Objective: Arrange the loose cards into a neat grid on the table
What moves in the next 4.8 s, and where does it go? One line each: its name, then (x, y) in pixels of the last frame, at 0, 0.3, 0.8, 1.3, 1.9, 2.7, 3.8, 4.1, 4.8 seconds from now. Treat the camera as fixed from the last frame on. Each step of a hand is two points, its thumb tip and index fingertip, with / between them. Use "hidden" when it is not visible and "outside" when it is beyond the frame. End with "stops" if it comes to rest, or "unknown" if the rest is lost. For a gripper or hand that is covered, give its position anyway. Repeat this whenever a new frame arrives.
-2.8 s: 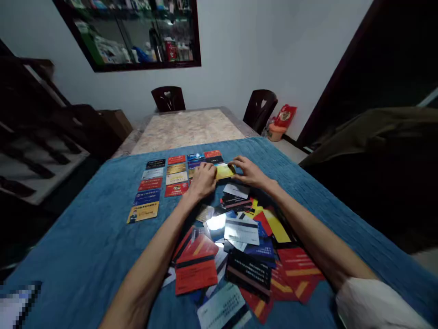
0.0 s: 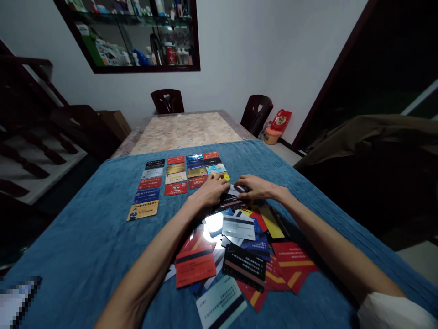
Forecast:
red card with a heart: hidden hidden hidden (225, 203) (223, 206) (228, 204) (229, 201) (229, 199) (221, 188)
left hand: (219, 194)/(230, 192) (219, 201)/(231, 195) (221, 216)/(236, 209) (210, 232)/(233, 229) (208, 212)/(215, 218) (222, 207)/(223, 204) (219, 202)/(222, 198) (216, 199)/(221, 198) (208, 187)/(212, 184)
right hand: (238, 197)/(234, 190) (241, 202)/(235, 192) (255, 220)/(237, 200) (260, 226)/(230, 207) (242, 219)/(223, 214) (237, 204)/(232, 200) (240, 197)/(235, 198) (240, 195)/(236, 196) (232, 194)/(223, 179)

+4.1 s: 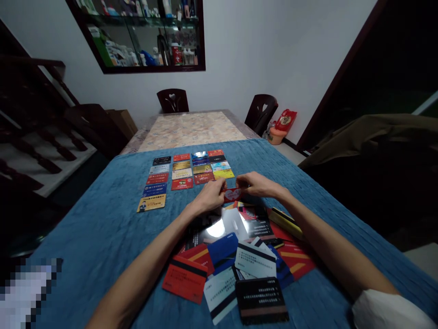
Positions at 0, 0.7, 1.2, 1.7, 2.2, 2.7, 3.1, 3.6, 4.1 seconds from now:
red card with a heart: (233, 194) (225, 183) (224, 179) (226, 169) (221, 168) (208, 169) (204, 171) (202, 179) (205, 188)
left hand: (221, 193)/(225, 193) (213, 182)/(216, 179) (212, 177)/(215, 174) (214, 175)/(217, 163) (210, 176)/(212, 160) (197, 179)/(200, 162) (195, 180)/(198, 165) (194, 189)/(196, 176) (198, 198)/(198, 190)
right hand: (244, 190)/(239, 191) (236, 189)/(227, 174) (233, 185)/(225, 169) (232, 178)/(230, 160) (225, 179)/(223, 160) (213, 178)/(210, 160) (212, 178)/(209, 165) (213, 185)/(209, 177) (216, 194)/(212, 187)

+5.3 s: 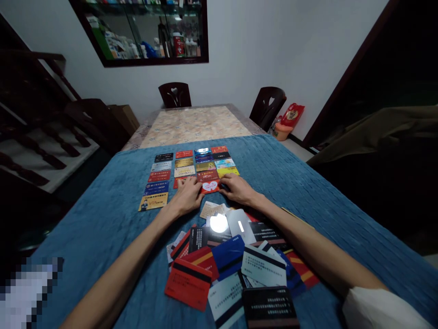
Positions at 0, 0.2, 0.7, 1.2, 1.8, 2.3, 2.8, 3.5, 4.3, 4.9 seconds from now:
glossy silver card: hidden hidden hidden (241, 227) (238, 220) (239, 217) (240, 210) (239, 200) (236, 199) (234, 197)
left hand: (203, 193)/(203, 191) (203, 193)/(202, 193) (222, 209)/(232, 205) (227, 225)/(245, 221) (232, 224)/(241, 214) (233, 224)/(235, 216) (227, 214)/(236, 209) (223, 203)/(233, 199) (222, 201)/(231, 198) (220, 198)/(228, 196)
right hand: (220, 191)/(217, 188) (220, 191)/(218, 188) (226, 180)/(221, 179) (228, 185)/(224, 185) (238, 216)/(241, 210) (239, 230)/(238, 215) (248, 212)/(242, 212) (246, 204)/(237, 195) (248, 200)/(238, 190) (248, 196)/(238, 189)

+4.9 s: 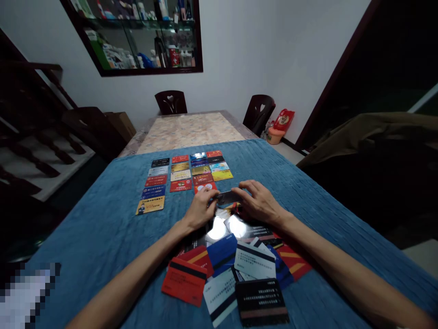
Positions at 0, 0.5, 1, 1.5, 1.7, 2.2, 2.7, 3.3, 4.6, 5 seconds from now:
glossy silver card: (227, 198) (228, 196) (231, 188) (230, 184) (228, 184) (228, 183) (228, 183) (228, 184) (224, 186) (224, 186)
left hand: (215, 200)/(222, 198) (215, 199)/(220, 190) (223, 199)/(225, 183) (223, 192)/(222, 185) (222, 192)/(220, 187) (223, 192)/(219, 188) (223, 191)/(222, 189) (223, 192)/(222, 190) (254, 264)/(258, 228) (238, 230)/(242, 217)
right hand: (240, 197)/(231, 191) (238, 197)/(230, 189) (240, 195)/(233, 182) (238, 190)/(232, 179) (236, 190)/(231, 181) (235, 189)/(232, 182) (235, 188)/(232, 184) (235, 188)/(232, 185) (232, 193)/(228, 192) (231, 194)/(228, 194)

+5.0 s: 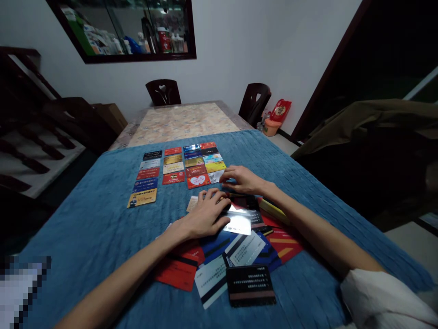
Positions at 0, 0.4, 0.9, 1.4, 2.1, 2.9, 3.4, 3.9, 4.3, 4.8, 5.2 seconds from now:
glossy gray card: hidden (228, 210) (221, 202) (219, 193) (218, 186) (212, 182) (212, 191) (209, 190) (207, 184) (205, 182) (200, 180)
left hand: (229, 219)/(233, 207) (224, 219)/(228, 205) (217, 209)/(218, 207) (207, 196)/(212, 200) (205, 191)/(210, 192) (209, 192)/(213, 191) (203, 191)/(209, 188) (199, 191)/(205, 191) (195, 186)/(201, 182) (194, 184)/(200, 176) (189, 186)/(193, 175)
right hand: (223, 185)/(220, 185) (225, 186)/(222, 186) (225, 204)/(219, 197) (230, 197)/(222, 198) (226, 195)/(222, 194) (218, 182)/(217, 185) (213, 190)/(215, 188) (218, 189)/(209, 184) (218, 185)/(207, 176) (218, 184)/(208, 176) (210, 184)/(202, 173)

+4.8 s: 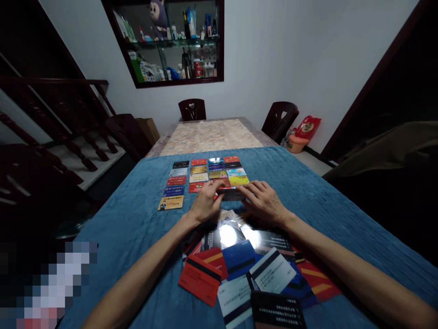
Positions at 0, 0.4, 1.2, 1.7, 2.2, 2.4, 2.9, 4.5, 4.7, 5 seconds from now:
glossy gray card: (231, 194) (225, 191) (198, 185) (180, 173) stops
left hand: (220, 194)/(226, 187) (215, 196)/(221, 185) (191, 195)/(197, 182) (174, 179)/(178, 172) (170, 177)/(174, 172) (171, 178)/(175, 173) (172, 178)/(176, 175) (203, 195)/(207, 194) (214, 213)/(221, 203) (214, 223)/(223, 210)
right hand: (244, 197)/(234, 188) (236, 197)/(228, 184) (211, 195)/(205, 181) (191, 180)/(190, 174) (186, 175)/(185, 173) (186, 176)/(186, 174) (186, 176)/(187, 175) (217, 190)/(215, 191) (222, 198)/(220, 198) (229, 207)/(225, 206)

